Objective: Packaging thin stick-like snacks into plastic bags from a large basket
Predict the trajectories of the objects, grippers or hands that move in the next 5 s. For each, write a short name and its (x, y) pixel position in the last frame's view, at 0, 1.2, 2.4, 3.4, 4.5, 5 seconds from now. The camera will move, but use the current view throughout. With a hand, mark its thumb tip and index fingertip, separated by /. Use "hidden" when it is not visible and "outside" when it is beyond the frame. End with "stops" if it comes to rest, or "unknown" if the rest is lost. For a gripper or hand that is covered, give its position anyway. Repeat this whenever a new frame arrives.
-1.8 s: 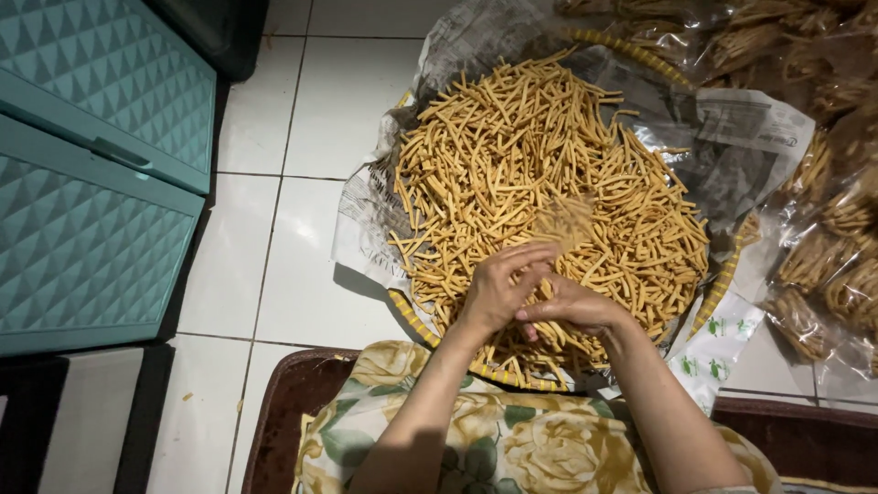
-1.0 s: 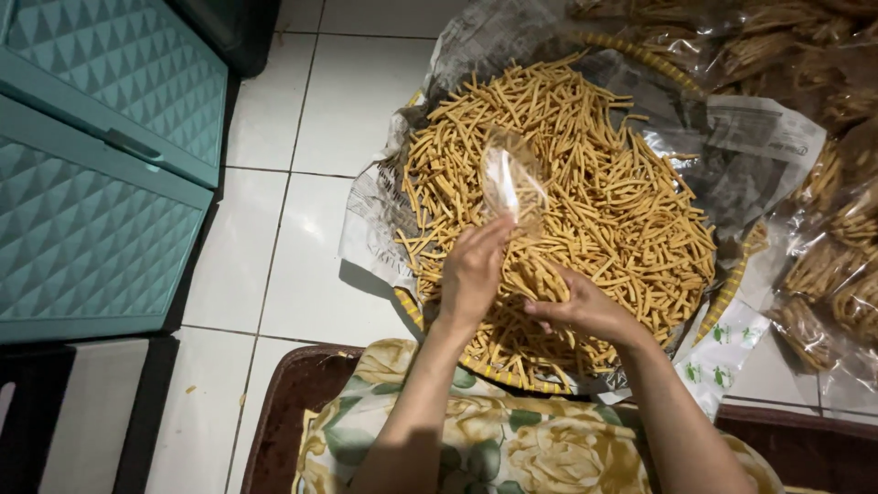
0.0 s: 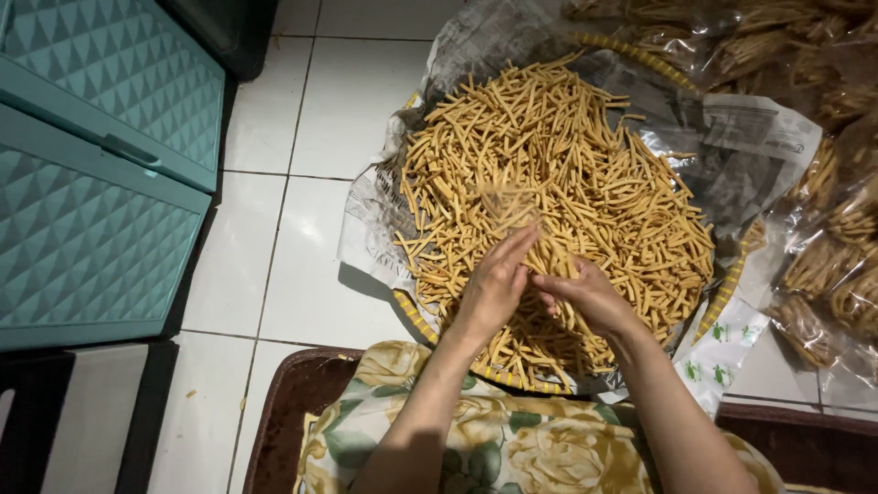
clear plastic bag: (516, 220) (524, 233) (533, 242) (542, 261) (591, 299) (543, 241)
large handful of snack sticks: (554, 272) (544, 270) (557, 275) (542, 267) (579, 306) (530, 275)
left hand: (523, 270)/(541, 231) (547, 277)/(557, 261) (550, 294)/(583, 284) (523, 262)/(541, 225) (573, 361)/(589, 317) (544, 312)/(539, 280)
right hand: (544, 282)/(547, 271) (529, 292)/(541, 248) (554, 306)/(568, 228) (604, 250)/(614, 211) (629, 271)/(640, 294) (717, 242)/(718, 229)

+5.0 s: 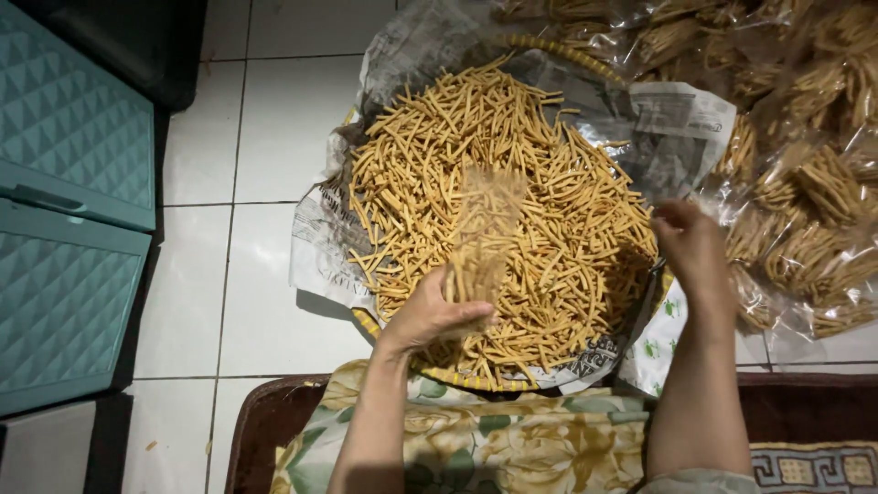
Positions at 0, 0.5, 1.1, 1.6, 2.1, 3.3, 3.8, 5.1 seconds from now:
clear plastic bag: (483, 240) (444, 230) (433, 228) (427, 226) (449, 229) (517, 250) (520, 261) (540, 274)
large handful of snack sticks: (475, 274) (446, 266) (437, 263) (428, 260) (448, 264) (506, 257) (505, 265) hidden
small bunch of snack sticks: hidden hidden hidden (521, 202) (554, 240) (604, 215) (584, 261) (568, 268)
left hand: (489, 310)/(486, 279) (470, 278)/(467, 251) (462, 277)/(461, 247) (453, 283)/(453, 243) (469, 284)/(466, 240) (479, 285)/(485, 256) (468, 281)/(481, 253) (484, 296)/(505, 264)
right hand: (649, 222)/(650, 209) (572, 219)/(574, 196) (513, 218)/(526, 193) (523, 230)/(527, 211) (555, 271)/(545, 256) (623, 246)/(614, 213) (616, 285)/(589, 258) (575, 290)/(551, 241)

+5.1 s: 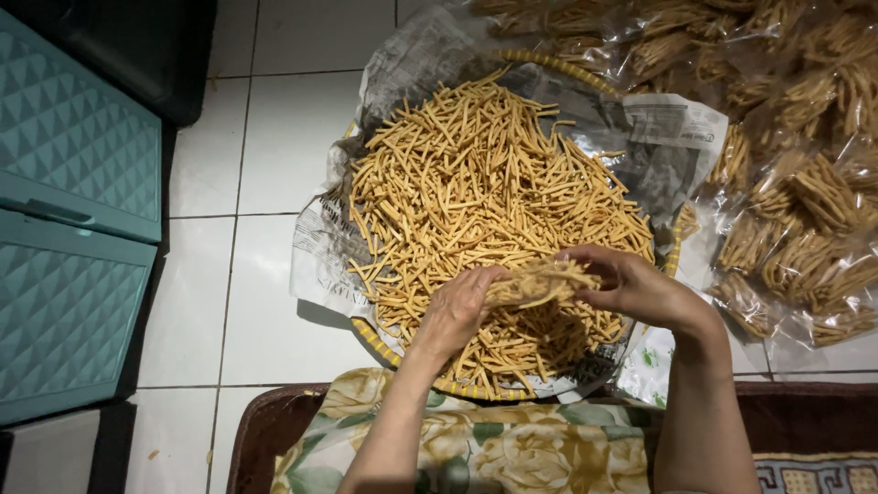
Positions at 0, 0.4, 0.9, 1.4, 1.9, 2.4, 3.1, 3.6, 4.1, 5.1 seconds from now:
clear plastic bag: (538, 284) (533, 282) (541, 275) (538, 289) (538, 305) (542, 322) (535, 324) (529, 327) (530, 323) (518, 339)
left hand: (484, 306)/(504, 274) (496, 308)/(509, 277) (514, 323)/(514, 286) (523, 338)/(525, 290) (530, 347)/(538, 298) (526, 347)/(538, 302) (530, 349)/(542, 304) (532, 351)/(543, 311) (536, 336)/(548, 316) (533, 333)/(550, 313)
right hand: (571, 301)/(548, 252) (576, 290)/(550, 255) (626, 245)/(617, 233) (588, 259)/(580, 248) (592, 254)/(575, 248) (582, 274)/(571, 271) (568, 287)/(549, 281) (553, 301)/(543, 293) (568, 305)/(557, 309) (553, 319)/(543, 319)

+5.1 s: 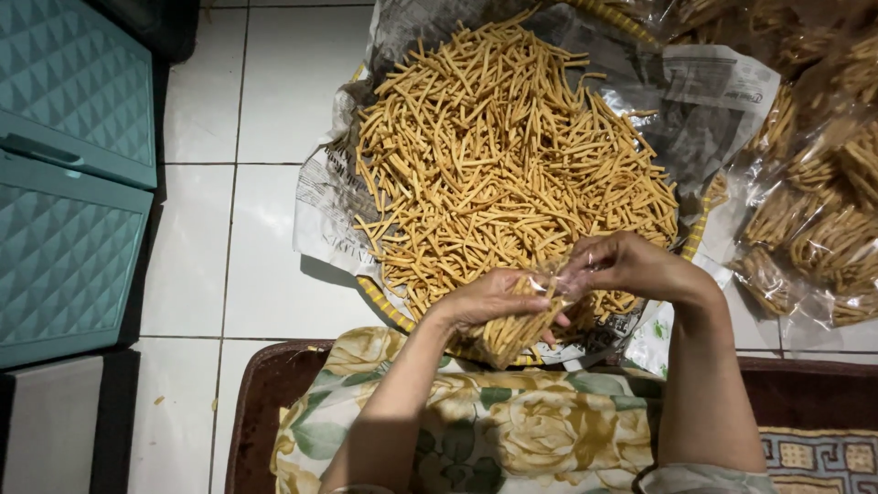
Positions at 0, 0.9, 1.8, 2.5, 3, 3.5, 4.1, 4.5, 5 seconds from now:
clear plastic bag: (532, 310) (556, 266) (566, 259) (565, 270) (572, 268) (558, 268) (550, 275) (545, 295) (532, 295)
left hand: (550, 306)/(568, 285) (538, 321)/(551, 267) (544, 321)/(542, 266) (535, 315)/(540, 268) (538, 317)/(542, 269) (544, 321)/(541, 266) (545, 317)/(547, 265) (542, 324)/(552, 288) (535, 309)/(545, 276)
right hand: (572, 292)/(560, 291) (600, 235)/(603, 240) (668, 211)/(610, 225) (608, 269)/(592, 270) (617, 231)/(611, 237) (590, 250)/(578, 250) (584, 259)/(564, 254) (580, 292)/(573, 288) (586, 292)/(554, 287)

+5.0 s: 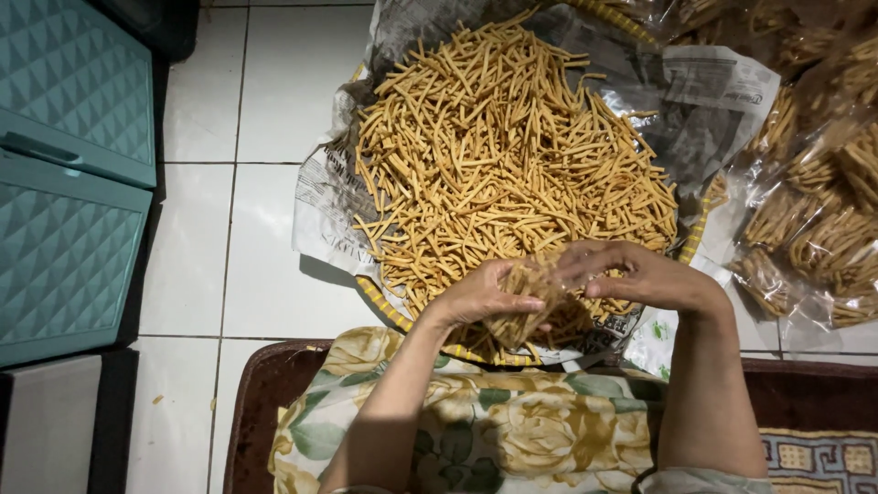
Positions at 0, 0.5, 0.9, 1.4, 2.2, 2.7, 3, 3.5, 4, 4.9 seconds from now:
clear plastic bag: (532, 295) (537, 253) (503, 227) (539, 242) (538, 265) (532, 273) (532, 269) (525, 273) (524, 282) (556, 285)
left hand: (535, 308)/(546, 276) (527, 297)/(530, 246) (502, 258)/(507, 220) (529, 285)/(539, 235) (536, 295)/(534, 242) (539, 289)/(533, 252) (540, 297)/(536, 245) (542, 294)/(537, 265) (541, 292)/(544, 268) (555, 324)/(553, 297)
right hand: (587, 292)/(555, 286) (632, 200)/(623, 207) (567, 258)/(562, 252) (689, 173)/(683, 170) (561, 238)/(555, 233) (581, 206)/(544, 232) (546, 239)/(546, 231) (559, 258)/(552, 244) (561, 264)/(556, 250) (569, 232)/(575, 240)

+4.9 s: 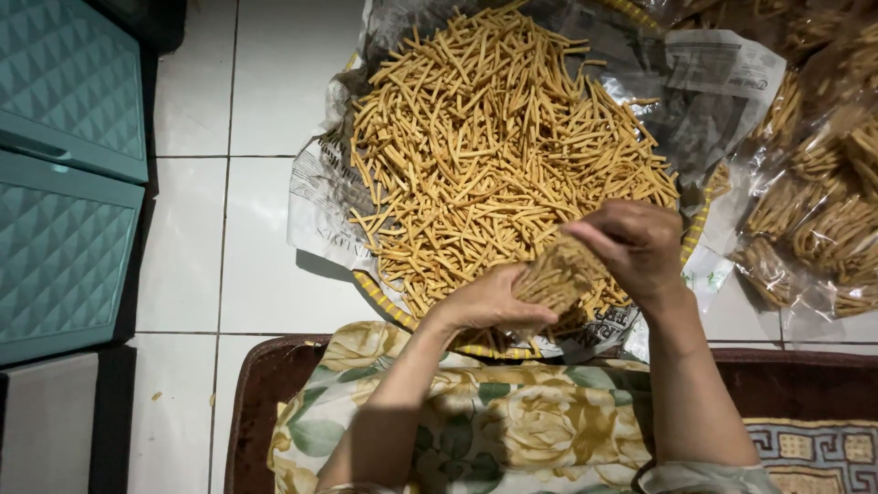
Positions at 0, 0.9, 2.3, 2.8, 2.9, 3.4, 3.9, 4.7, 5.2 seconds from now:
clear plastic bag: (556, 279) (518, 213) (525, 267) (522, 272) (517, 278) (541, 253) (518, 279) hidden hidden
left hand: (555, 318)/(553, 290) (508, 271)/(511, 236) (524, 269)/(533, 262) (541, 301)/(534, 263) (536, 298)/(532, 253) (534, 301)/(534, 264) (538, 284)/(539, 265) (501, 233)/(493, 199) (493, 235)/(488, 198)
right hand: (569, 224)/(575, 233) (601, 242)/(592, 239) (574, 232)/(558, 243) (557, 261)/(530, 232) (547, 267)/(514, 244) (585, 212)/(586, 210) (544, 256)/(539, 242) (788, 81)/(787, 92) (692, 296)/(702, 300)

